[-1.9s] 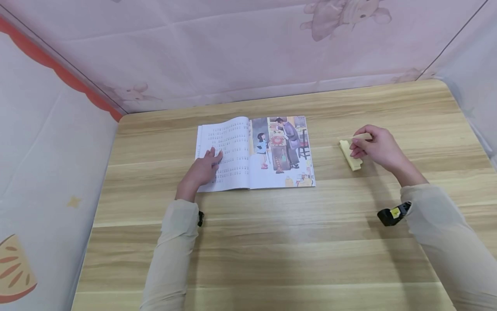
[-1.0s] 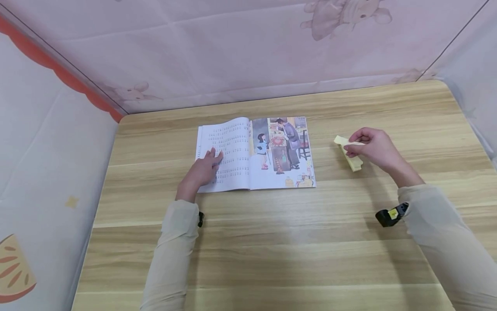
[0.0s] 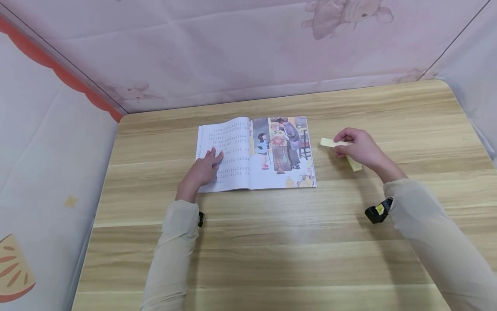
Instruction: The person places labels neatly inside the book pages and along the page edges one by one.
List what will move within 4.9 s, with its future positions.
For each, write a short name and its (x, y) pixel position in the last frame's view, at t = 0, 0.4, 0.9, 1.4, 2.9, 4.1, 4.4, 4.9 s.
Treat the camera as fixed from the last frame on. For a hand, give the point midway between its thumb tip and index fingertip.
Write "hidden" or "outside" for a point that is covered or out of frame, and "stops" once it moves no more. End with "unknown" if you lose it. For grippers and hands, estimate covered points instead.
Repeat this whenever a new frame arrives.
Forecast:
yellow sticky label strip: (335, 143) (328, 141) (320, 141) (317, 138) (311, 134) stops
right hand: (332, 145) (323, 142) (316, 142) (313, 139) (309, 133) stops

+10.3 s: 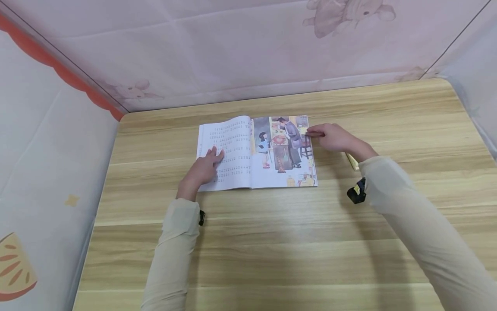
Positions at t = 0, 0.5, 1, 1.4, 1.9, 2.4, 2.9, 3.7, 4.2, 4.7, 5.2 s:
right hand: (310, 134) (304, 133) (309, 132) (315, 127) (320, 126) (335, 128) (347, 136) (351, 151) stops

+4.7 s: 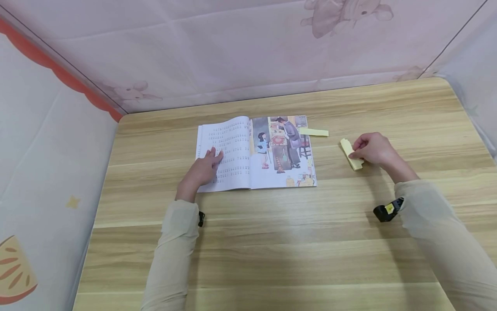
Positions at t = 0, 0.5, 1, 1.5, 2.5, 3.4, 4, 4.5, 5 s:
yellow sticky label strip: (351, 152) (351, 152) (351, 152) (352, 151) (353, 151) (355, 146) (346, 140) (333, 140) (325, 138)
right hand: (348, 154) (349, 154) (348, 153) (348, 154) (351, 151) (350, 144) (344, 139) (331, 138) (324, 136)

